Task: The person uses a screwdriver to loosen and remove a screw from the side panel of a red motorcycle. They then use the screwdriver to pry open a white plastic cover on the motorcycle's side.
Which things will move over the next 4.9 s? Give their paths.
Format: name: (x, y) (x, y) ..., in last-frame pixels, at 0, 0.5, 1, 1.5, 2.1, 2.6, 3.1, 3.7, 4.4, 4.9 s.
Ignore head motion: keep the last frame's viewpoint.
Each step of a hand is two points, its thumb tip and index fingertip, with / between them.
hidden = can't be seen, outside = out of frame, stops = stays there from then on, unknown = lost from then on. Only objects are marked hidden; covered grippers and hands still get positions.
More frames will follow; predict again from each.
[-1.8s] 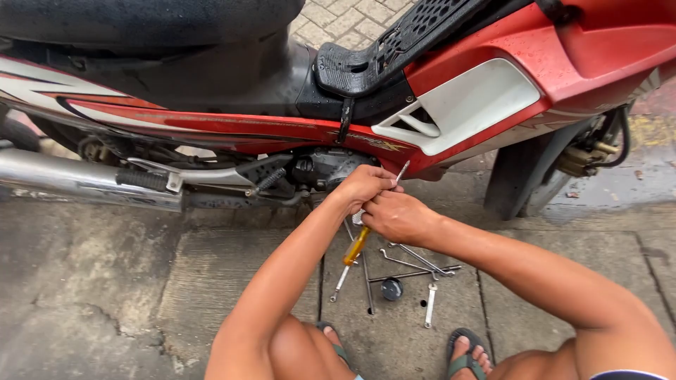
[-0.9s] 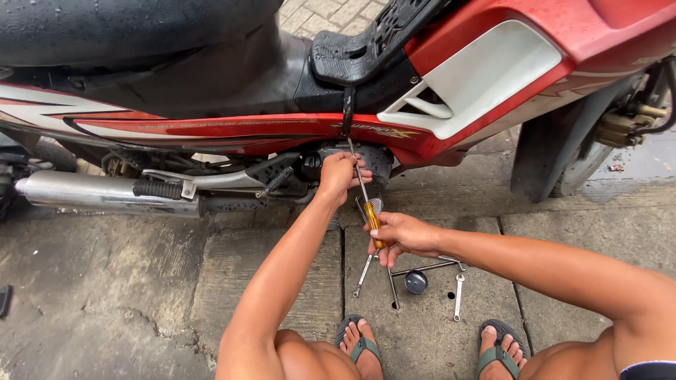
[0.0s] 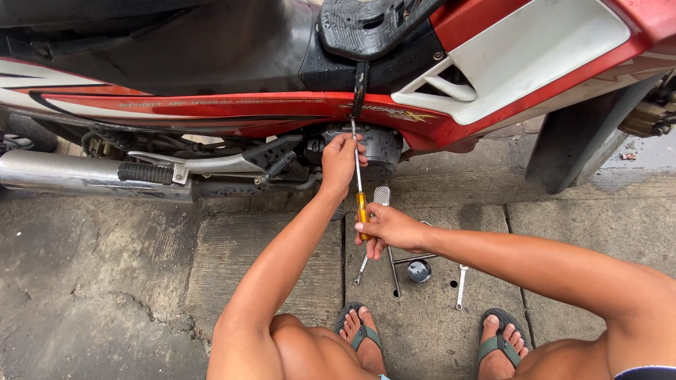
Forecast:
yellow-handled screwdriver: (360, 190) (361, 188) (360, 188) (360, 189) (341, 185) (342, 181) (339, 183) (342, 188) stops
left hand: (353, 142)/(360, 139) (355, 140)/(364, 136) (353, 139)/(363, 136) (358, 138)/(365, 138) (340, 136)/(349, 136) stops
right hand: (356, 226)/(356, 223) (356, 224)/(358, 221) (356, 224)/(358, 220) (352, 213)/(350, 215) (347, 184)/(326, 182) (345, 182)/(327, 185) (343, 182)/(329, 190) (348, 195)/(323, 201) (344, 221)/(325, 223) (345, 227)/(329, 224)

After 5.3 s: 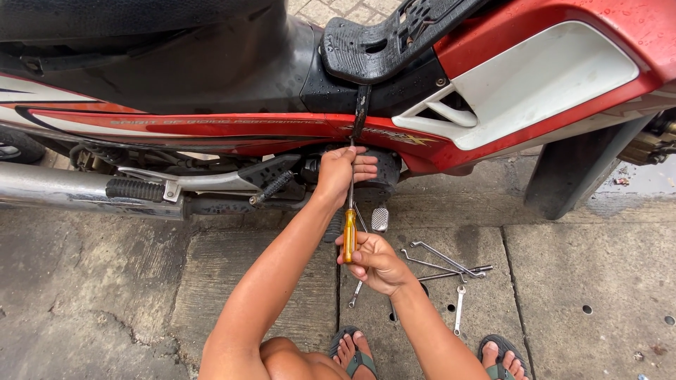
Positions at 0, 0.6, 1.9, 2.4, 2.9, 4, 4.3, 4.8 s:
right hand: (352, 255)/(337, 241) (338, 250)/(341, 245) (350, 249)/(328, 234) (342, 252)/(342, 242) (355, 254)/(335, 235) (360, 258)/(337, 233) (343, 258)/(336, 238) (353, 244)/(336, 235)

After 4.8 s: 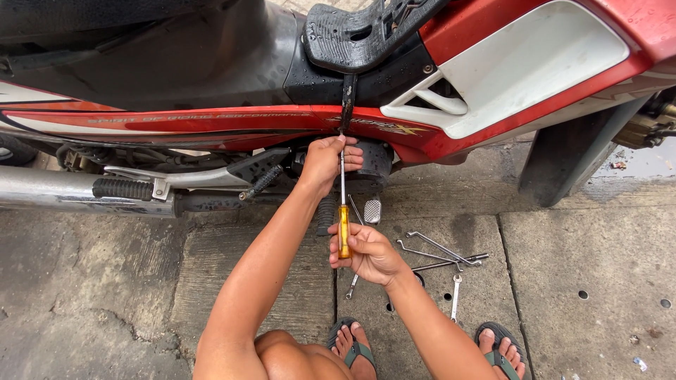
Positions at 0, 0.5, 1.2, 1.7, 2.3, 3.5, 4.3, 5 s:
yellow-handled screwdriver: (343, 199) (344, 203) (342, 203) (335, 204) (353, 199) (355, 201) (353, 200) (359, 198)
left hand: (341, 137)/(354, 141) (346, 138)/(353, 141) (348, 137)/(347, 140) (342, 137)/(351, 139) (360, 133)/(358, 135) (348, 135)/(360, 138) (346, 133)/(361, 139) (339, 133)/(351, 137)
right hand: (346, 239)/(329, 230) (339, 235)/(336, 232) (333, 247)/(334, 231) (339, 257)/(324, 231) (354, 244)/(345, 233) (358, 239)/(340, 229) (348, 238)/(353, 239) (370, 208)/(346, 205)

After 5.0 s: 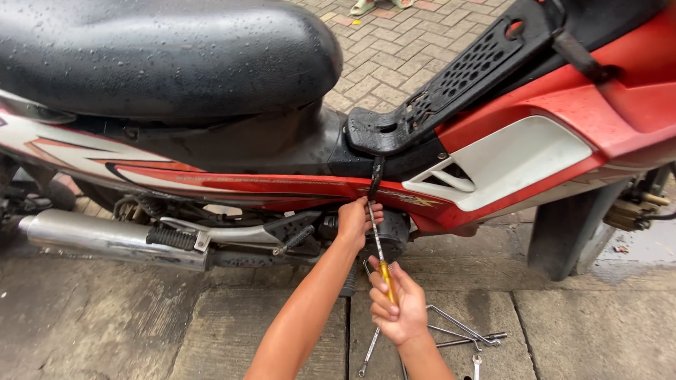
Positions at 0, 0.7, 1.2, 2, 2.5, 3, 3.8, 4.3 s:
yellow-handled screwdriver: (381, 256) (377, 260) (374, 261) (370, 265) (367, 261) (367, 263) stops
right hand: (393, 265)/(370, 261) (374, 272)/(373, 261) (381, 268)/(364, 264) (373, 279)/(356, 274) (364, 276)/(355, 277) (378, 271)/(354, 276) (379, 273)/(364, 277) (368, 275)/(369, 281)

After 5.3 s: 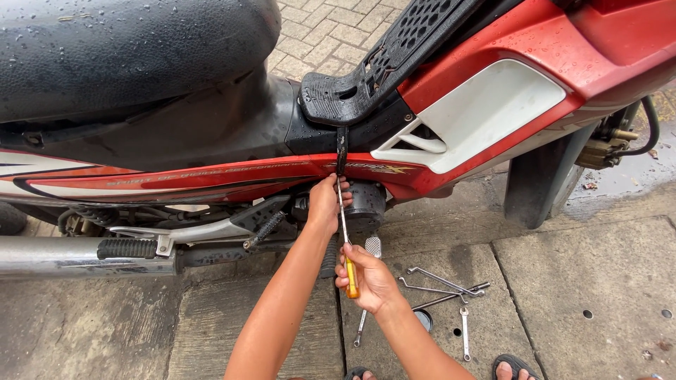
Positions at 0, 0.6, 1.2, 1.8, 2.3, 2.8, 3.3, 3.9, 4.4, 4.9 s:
yellow-handled screwdriver: (346, 240) (349, 238) (355, 244) (365, 236) (354, 251) (354, 250) (362, 250) stops
left hand: (333, 175)/(346, 178) (340, 176)/(343, 180) (344, 185)/(342, 181) (352, 182)/(349, 179) (340, 191)/(342, 188) (339, 195)/(346, 187) (350, 189)/(350, 186) (353, 188)/(357, 187) stops
right hand: (344, 247)/(346, 251) (352, 244)/(339, 247) (349, 249)/(353, 257) (370, 241)/(358, 247) (361, 265)/(346, 274) (348, 262)/(355, 275) (366, 254)/(357, 263) (365, 255)/(357, 263) (366, 253)/(353, 261) (359, 249)/(367, 263)

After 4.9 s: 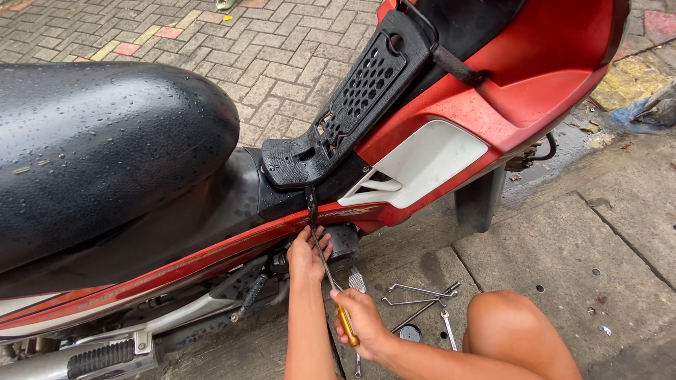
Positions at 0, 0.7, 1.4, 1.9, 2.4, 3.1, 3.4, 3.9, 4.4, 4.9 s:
yellow-handled screwdriver: (333, 287) (332, 286) (336, 289) (334, 290) (332, 289) (332, 289) (336, 300) (361, 290) (373, 279) (388, 276)
left hand: (309, 229)/(315, 228) (307, 228)/(315, 229) (309, 227)/(319, 227) (308, 229)/(320, 225) (308, 232)/(319, 227) (308, 229)/(314, 229) (305, 229)/(310, 232) (299, 234)/(293, 233) (288, 241)/(300, 238) (333, 272)/(343, 270)
right hand: (330, 293)/(342, 304) (328, 290)/(342, 301) (332, 295)/(338, 303) (330, 294)/(340, 304) (329, 299)/(340, 306) (330, 299)/(338, 308) (335, 310)/(343, 317) (361, 303)/(368, 313) (373, 292)/(379, 301) (396, 296)/(402, 285)

